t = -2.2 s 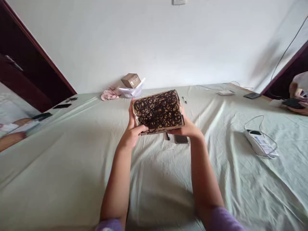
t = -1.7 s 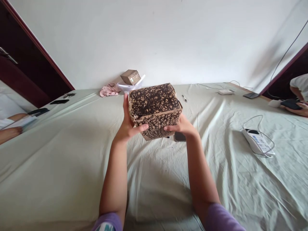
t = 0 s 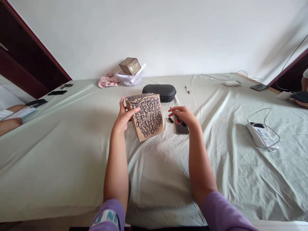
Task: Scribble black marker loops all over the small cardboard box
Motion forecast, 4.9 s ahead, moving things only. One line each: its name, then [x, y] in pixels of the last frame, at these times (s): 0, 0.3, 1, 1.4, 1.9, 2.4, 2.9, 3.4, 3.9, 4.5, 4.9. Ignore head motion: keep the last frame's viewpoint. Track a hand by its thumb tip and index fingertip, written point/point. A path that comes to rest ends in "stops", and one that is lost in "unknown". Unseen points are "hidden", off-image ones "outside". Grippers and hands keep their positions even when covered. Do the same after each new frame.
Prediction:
scribbled cardboard box: [146, 117] [143, 116] [140, 116] [139, 116] [139, 115] [142, 112] [143, 111] [143, 111] [143, 111] [143, 111] [145, 111]
black marker: [180, 120] [174, 110] [167, 115] [166, 115] [167, 116] [172, 120] [164, 114] [178, 109] [174, 109] [177, 107] [167, 119]
black marker cap: [171, 120] [171, 120] hidden hidden hidden [169, 119] [155, 106] [149, 105] [152, 106] [170, 100] [163, 115]
left hand: [140, 108]/[124, 97] [133, 105]/[124, 101] [129, 104]/[125, 105] [129, 105]/[126, 104] [129, 104]/[124, 102] [136, 117]/[123, 98] [150, 105]/[149, 103] [144, 104]/[146, 101] [151, 106]/[153, 103] [139, 114]/[125, 97] [141, 122]/[137, 110]
right hand: [172, 113]/[169, 111] [164, 106]/[167, 104] [157, 114]/[160, 117] [157, 114]/[160, 118] [158, 112]/[160, 116] [172, 122]/[170, 117] [156, 110]/[153, 105] [173, 98]/[173, 104] [163, 99]/[164, 105] [178, 104]/[172, 103] [169, 124]/[164, 120]

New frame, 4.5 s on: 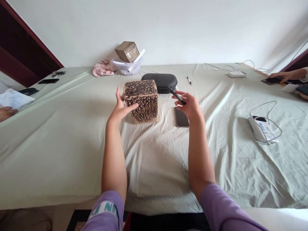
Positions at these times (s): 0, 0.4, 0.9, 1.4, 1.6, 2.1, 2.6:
scribbled cardboard box: [141, 101] [144, 101] [149, 102] stops
black marker: [179, 98] [167, 111] [168, 118] stops
black marker cap: [171, 90] [163, 107] [166, 115] stops
black smartphone: [181, 117] [181, 117] [180, 117] [183, 98] [183, 98] [180, 104] [193, 100]
left hand: [137, 106]/[122, 86] [140, 114]/[136, 101] [146, 118]/[140, 104] stops
right hand: [179, 95]/[173, 93] [169, 117]/[164, 112] [176, 117]/[183, 111] [194, 90]/[188, 92] [191, 91]/[186, 89] [190, 97]/[185, 97] [204, 92]/[197, 86]

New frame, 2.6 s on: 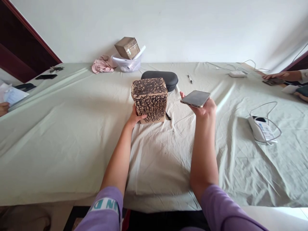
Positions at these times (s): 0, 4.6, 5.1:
black smartphone: [195, 99] [165, 97] [189, 109]
right hand: [205, 91]/[199, 85] [170, 88]/[154, 88] [189, 101]/[190, 106]

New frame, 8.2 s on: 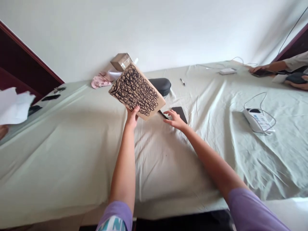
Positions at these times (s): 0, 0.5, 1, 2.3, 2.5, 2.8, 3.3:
scribbled cardboard box: [137, 91] [150, 82] [151, 85] [166, 96] [175, 103] [178, 103] [168, 92]
left hand: [140, 107]/[133, 100] [138, 109]/[126, 89] [140, 113]/[120, 82] unknown
right hand: [162, 121]/[162, 115] [164, 105]/[162, 86] [177, 104]/[189, 64] [193, 116]/[177, 69] [210, 80]/[178, 78] [207, 71]/[182, 79] [194, 101]/[191, 63]

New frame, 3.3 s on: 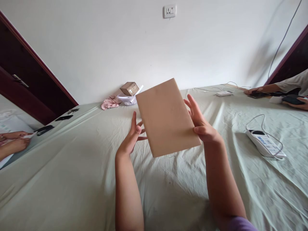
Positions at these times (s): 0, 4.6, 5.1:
right hand: [190, 128]/[186, 95] [162, 134]/[162, 133] [171, 137]/[164, 128]

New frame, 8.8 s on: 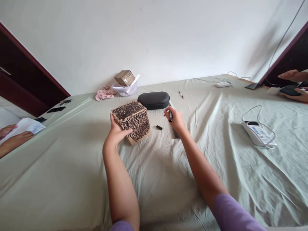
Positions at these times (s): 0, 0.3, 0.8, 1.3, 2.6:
black marker: [170, 114] [162, 125] [172, 110] [186, 111] [183, 117]
black marker cap: [159, 127] [159, 127] [156, 107] [156, 107] [161, 114]
right hand: [165, 113]/[165, 113] [163, 128]/[160, 125] [159, 112]/[164, 110] [182, 103]/[176, 100] [164, 108]/[167, 117]

